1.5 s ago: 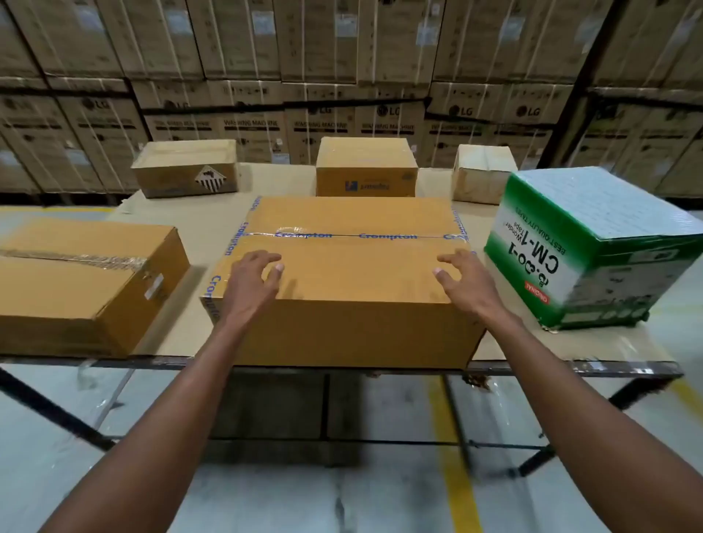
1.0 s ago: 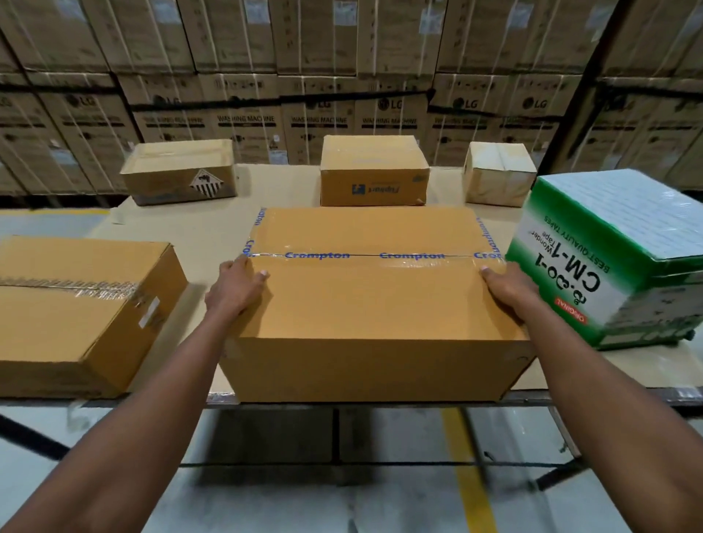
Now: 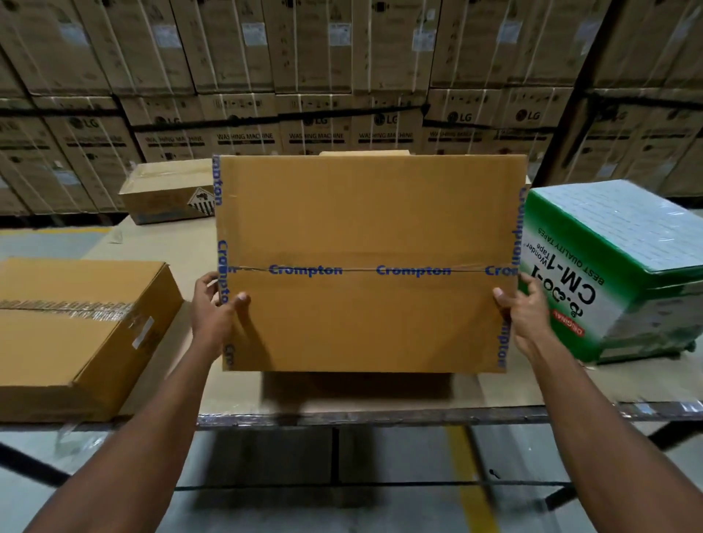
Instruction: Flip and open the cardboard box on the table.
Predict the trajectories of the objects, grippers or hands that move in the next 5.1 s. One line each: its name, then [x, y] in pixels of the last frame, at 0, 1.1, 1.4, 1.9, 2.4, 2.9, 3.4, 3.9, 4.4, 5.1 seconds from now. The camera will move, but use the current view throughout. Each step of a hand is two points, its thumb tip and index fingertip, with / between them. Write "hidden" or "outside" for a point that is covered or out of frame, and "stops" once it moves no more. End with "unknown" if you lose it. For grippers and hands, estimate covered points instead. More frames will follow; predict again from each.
large brown Crompton cardboard box: [368, 264] [367, 285] [369, 256] [366, 300] [363, 316] [365, 317] [365, 317] [369, 324] [370, 331] [369, 341]
left hand: [246, 293]/[220, 274] [193, 231]/[192, 250] [197, 261]/[207, 261] [231, 385]/[233, 367] [231, 417]/[227, 397] [233, 424]/[228, 397] [235, 422]/[230, 398] [205, 368]/[196, 334] [184, 342]/[184, 322] [246, 401]/[238, 364]
right hand: [494, 295]/[512, 279] [525, 229]/[535, 240] [535, 259]/[530, 258] [491, 380]/[504, 358] [497, 398]/[497, 383] [498, 411]/[498, 388] [502, 413]/[497, 385] [544, 337]/[536, 322] [576, 323]/[552, 311] [502, 387]/[506, 352]

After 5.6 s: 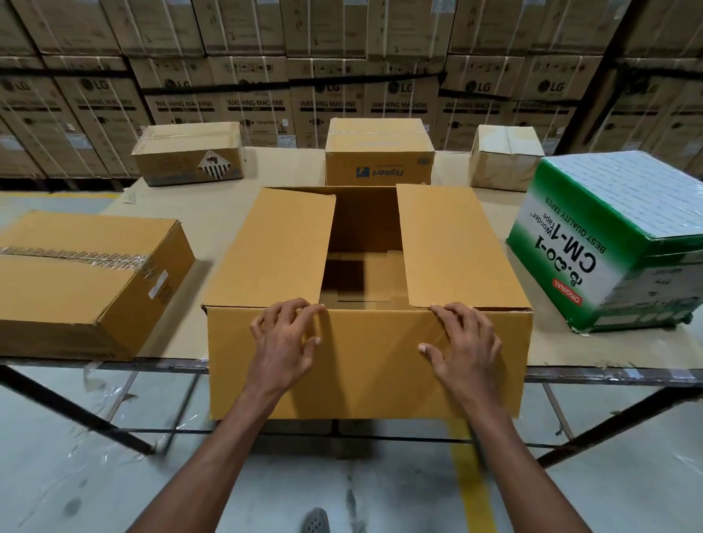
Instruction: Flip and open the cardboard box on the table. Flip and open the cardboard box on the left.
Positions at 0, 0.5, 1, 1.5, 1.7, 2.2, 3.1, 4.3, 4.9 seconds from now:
large brown Crompton cardboard box: [368, 286] [369, 286] [383, 287] [381, 289] [376, 291] [375, 291] [366, 291] [348, 283] [348, 283]
left hand: [317, 343]/[320, 307] [369, 291]/[361, 287] [259, 259]/[237, 225] [242, 291]/[228, 281] [239, 291]/[228, 285] [237, 292]/[233, 293] [236, 292]/[232, 287] [50, 418]/[57, 398] outside
right hand: [421, 350]/[436, 307] [421, 352]/[436, 309] [422, 354]/[437, 311] [414, 338]/[432, 310] [388, 306]/[394, 288] [363, 275]/[383, 249] [477, 290]/[505, 288] [159, 374]/[150, 374] [19, 326]/[8, 320]

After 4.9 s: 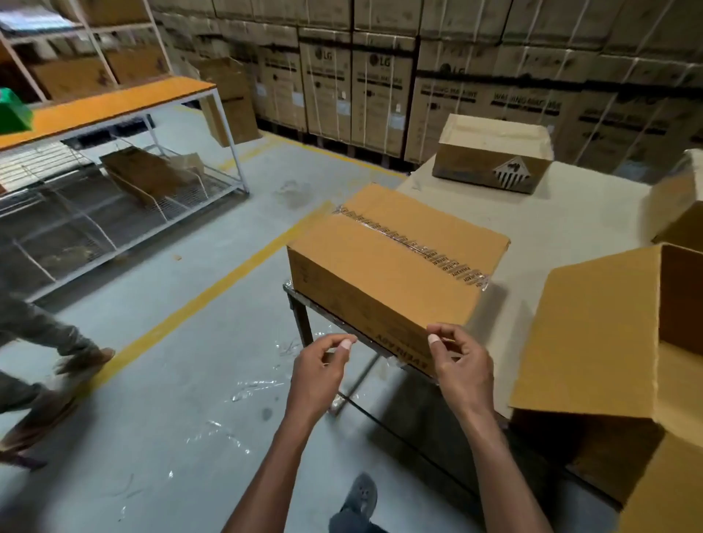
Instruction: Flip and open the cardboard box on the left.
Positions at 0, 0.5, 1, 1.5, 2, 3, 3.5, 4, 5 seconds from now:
orange-brown Eveready cardboard box: [395, 269] [395, 269] [400, 264] [398, 264] [422, 215] [413, 204] [422, 225] [412, 252] [394, 254]
left hand: [346, 341]/[356, 339] [343, 240]/[346, 242] [350, 223]/[349, 210] [348, 222]/[335, 210] [343, 211]/[333, 189] [335, 138]/[342, 157] [329, 205]/[340, 201] [321, 255]/[325, 236] [328, 230]/[326, 242]
right hand: [435, 335]/[430, 325] [435, 280]/[444, 267] [451, 278]/[484, 270] [449, 280]/[473, 273] [467, 267]/[502, 264] [527, 203]/[532, 215] [490, 286]/[522, 268] [436, 325]/[471, 319] [412, 302]/[439, 295]

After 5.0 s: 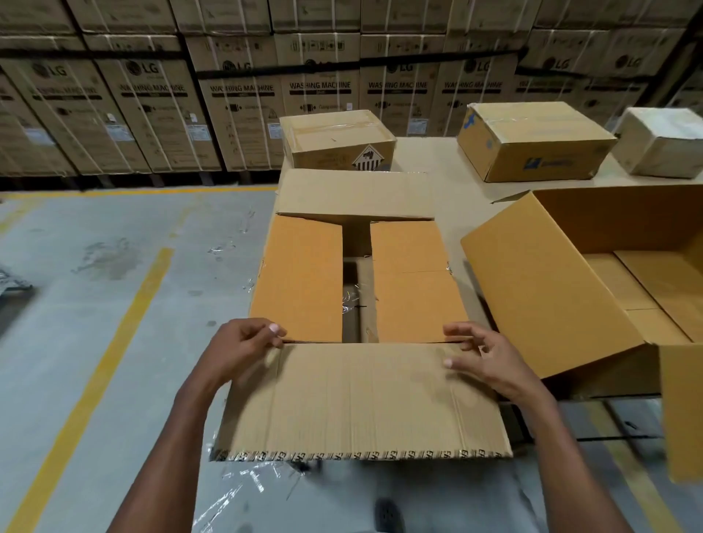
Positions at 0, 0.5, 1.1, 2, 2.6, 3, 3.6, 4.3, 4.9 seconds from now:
left hand: [278, 326]/[283, 341] [367, 330]/[372, 320] [400, 310]/[392, 286] [292, 326]/[267, 314] [289, 326]/[256, 314] [288, 326]/[256, 312] [287, 327]/[257, 312] [257, 342]/[238, 318] [262, 333]/[246, 317]
right hand: [444, 364]/[442, 331] [410, 376]/[421, 344] [412, 376]/[421, 345] [413, 377]/[417, 342] [322, 327]/[329, 330] [325, 311]/[341, 297] [436, 310]/[462, 290] [423, 329]/[446, 305] [421, 331]/[450, 303]

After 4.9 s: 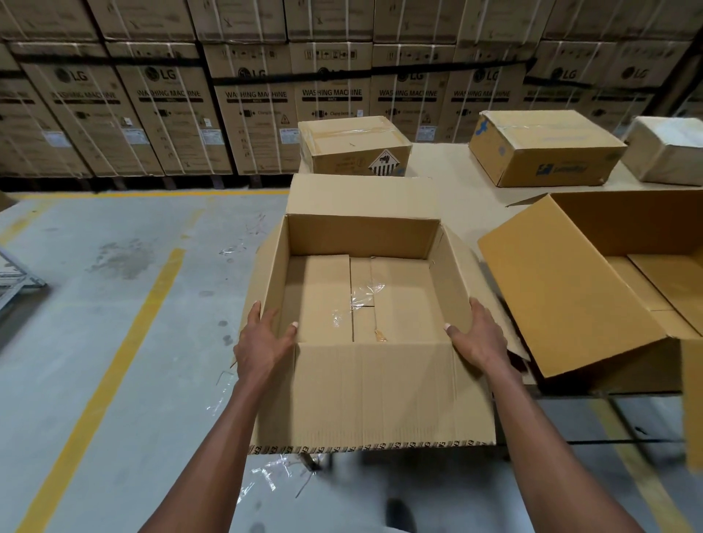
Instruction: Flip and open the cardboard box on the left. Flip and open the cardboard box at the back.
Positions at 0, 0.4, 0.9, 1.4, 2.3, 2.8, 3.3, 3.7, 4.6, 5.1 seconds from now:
orange-brown Eveready cardboard box: [368, 310] [366, 304] [393, 290] stops
small taped cardboard box with hazard label: [354, 147] [354, 147] [354, 147] [354, 147] [354, 147] [354, 147] [354, 147] [345, 153] [361, 154] [378, 137]
left hand: [295, 324]/[278, 310] [280, 337]/[266, 319] [209, 376]/[199, 352] [90, 329]/[103, 319] [113, 198]/[123, 198] [181, 143]/[189, 146] [258, 122]/[263, 125] [302, 112]/[302, 105] [315, 119]/[328, 121] [319, 111]/[331, 106]
right hand: [447, 324]/[474, 298] [436, 336]/[453, 319] [335, 356]/[339, 332] [189, 309]/[189, 297] [182, 198]/[182, 192] [219, 157]/[222, 154] [290, 142]/[293, 141] [329, 143]/[346, 153] [330, 140]/[348, 140] [341, 138]/[351, 134]

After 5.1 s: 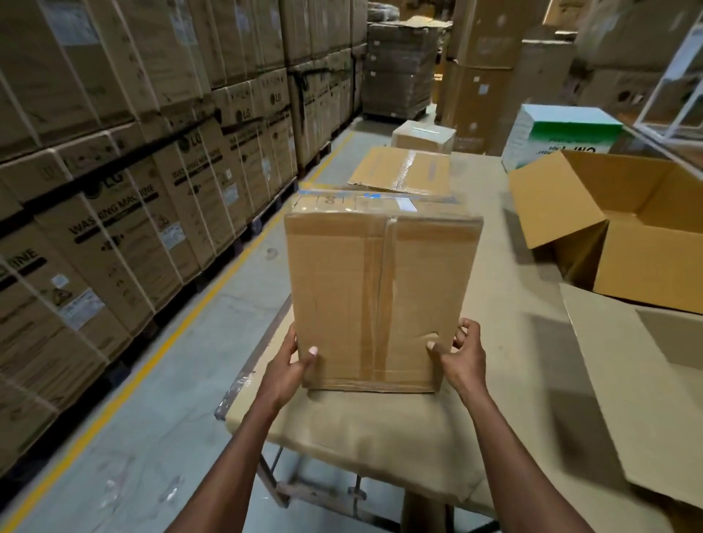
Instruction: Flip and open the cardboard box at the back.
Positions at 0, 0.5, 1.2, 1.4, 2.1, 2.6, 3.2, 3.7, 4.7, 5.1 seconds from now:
small taped cardboard box with hazard label: [379, 291] [380, 297] [380, 264] [381, 281] [372, 348] [364, 348] [365, 348] [374, 350] stops
left hand: [318, 349]/[305, 318] [293, 266]/[293, 255] [290, 272]/[297, 254] [296, 335]/[289, 301] [308, 405]/[293, 361] [265, 375]/[216, 371] [304, 373]/[276, 359] [281, 367]/[273, 359] [316, 358]/[299, 340] [269, 322]/[287, 343]
right hand: [427, 345]/[453, 325] [502, 274]/[476, 265] [474, 270]/[471, 254] [460, 342]/[475, 310] [430, 422]/[455, 384] [426, 415]/[448, 374] [417, 402]/[440, 373] [483, 392]/[552, 413] [426, 335]/[435, 340] [435, 330]/[422, 349]

